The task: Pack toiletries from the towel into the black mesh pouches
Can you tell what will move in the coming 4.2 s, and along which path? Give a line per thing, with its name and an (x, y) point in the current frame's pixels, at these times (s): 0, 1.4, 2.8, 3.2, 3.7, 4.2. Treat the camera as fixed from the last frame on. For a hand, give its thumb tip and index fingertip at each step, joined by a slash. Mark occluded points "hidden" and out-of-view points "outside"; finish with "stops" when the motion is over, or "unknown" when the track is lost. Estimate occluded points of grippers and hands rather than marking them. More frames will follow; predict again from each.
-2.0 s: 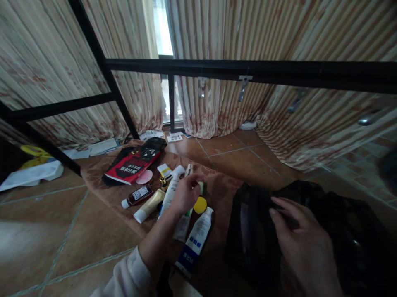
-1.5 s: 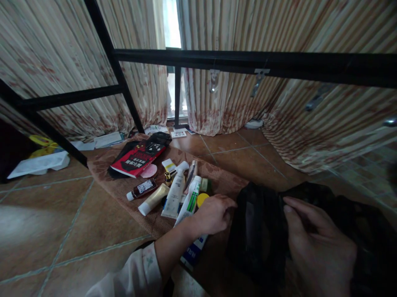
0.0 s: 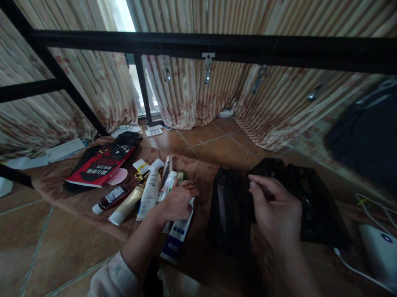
black mesh pouch: (230, 210) (230, 210) (221, 225) (217, 237) (223, 236) (229, 212)
left hand: (186, 208)/(199, 200) (227, 201)/(223, 183) (219, 203)/(224, 204) (225, 215)/(230, 213) (219, 203)/(223, 192) (220, 192)/(207, 165)
right hand: (253, 183)/(248, 177) (238, 193)/(249, 175) (243, 208)/(244, 193) (237, 221)/(227, 195) (237, 215)/(229, 208) (251, 200)/(245, 198)

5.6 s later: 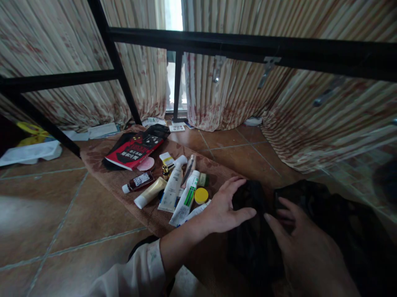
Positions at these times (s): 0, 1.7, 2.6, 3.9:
black mesh pouch: (254, 231) (248, 220) stops
left hand: (257, 215)/(250, 182) (221, 184)/(226, 179) (223, 187)/(228, 183) (222, 177)/(223, 178)
right hand: (270, 212)/(276, 201) (185, 229)/(185, 224) (202, 224)/(200, 216) (204, 221)/(196, 215)

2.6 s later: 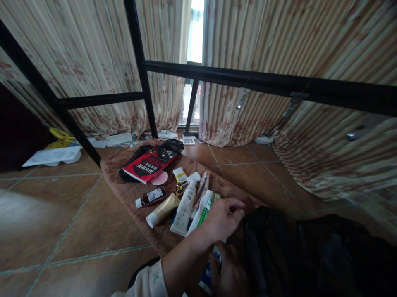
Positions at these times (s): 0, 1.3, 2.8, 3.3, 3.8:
blue and white toothpaste tube: (215, 261) (220, 248) (223, 238) (236, 236) (394, 293)
left hand: (242, 213)/(248, 208) (242, 201)/(242, 202) (241, 196)/(239, 192) (231, 184)/(242, 192) (278, 244)/(280, 234)
right hand: (216, 253)/(213, 242) (222, 252)/(212, 243) (218, 252)/(206, 246) (234, 256)/(221, 248) outside/(378, 285)

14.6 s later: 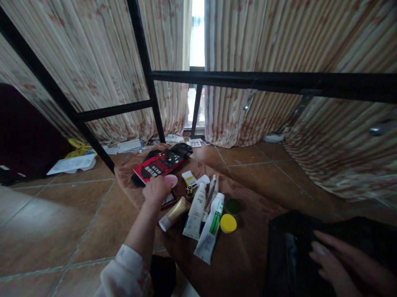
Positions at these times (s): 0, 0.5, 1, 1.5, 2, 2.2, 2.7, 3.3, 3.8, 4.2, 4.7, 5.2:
black mesh pouch: (293, 256) (293, 256) (293, 256) (293, 256) (293, 256) (293, 256) outside (304, 272) outside outside outside (321, 296)
round pink case: (170, 181) (171, 181) (186, 174) (245, 195) (311, 232) (349, 244) (321, 260) (291, 258) hidden hidden hidden hidden
left hand: (172, 180)/(164, 181) (178, 183)/(165, 178) (177, 164)/(189, 166) (230, 185)/(248, 188) (322, 271)/(282, 192) (305, 252)/(283, 201) (325, 293)/(304, 243) outside/(310, 261) (288, 253)/(302, 252) (289, 252)/(296, 247) (281, 238)/(283, 233) (282, 235)/(279, 229)

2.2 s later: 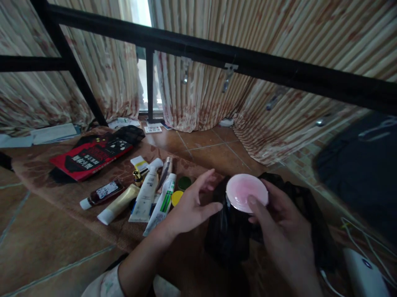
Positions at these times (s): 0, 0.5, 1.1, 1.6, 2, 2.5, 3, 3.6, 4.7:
black mesh pouch: (228, 231) (230, 237) (225, 220) (229, 235) (230, 235) (232, 233) (237, 231) (231, 223) (237, 226)
round pink case: (247, 192) (237, 209) (223, 214) hidden hidden hidden hidden hidden hidden
left hand: (223, 206)/(214, 172) (235, 229)/(228, 200) (247, 250)/(232, 212) (217, 211)/(228, 207) (219, 210)/(225, 205) (215, 201)/(218, 197) (216, 199)/(216, 195) (217, 204)/(217, 196) (217, 198)/(215, 192)
right hand: (250, 195)/(256, 182) (240, 203)/(246, 198) (236, 211)/(234, 206) (233, 224)/(230, 228) (235, 224)/(233, 233) (257, 204)/(257, 198) (248, 211)/(251, 206) (249, 214)/(244, 213) (247, 207)/(248, 201)

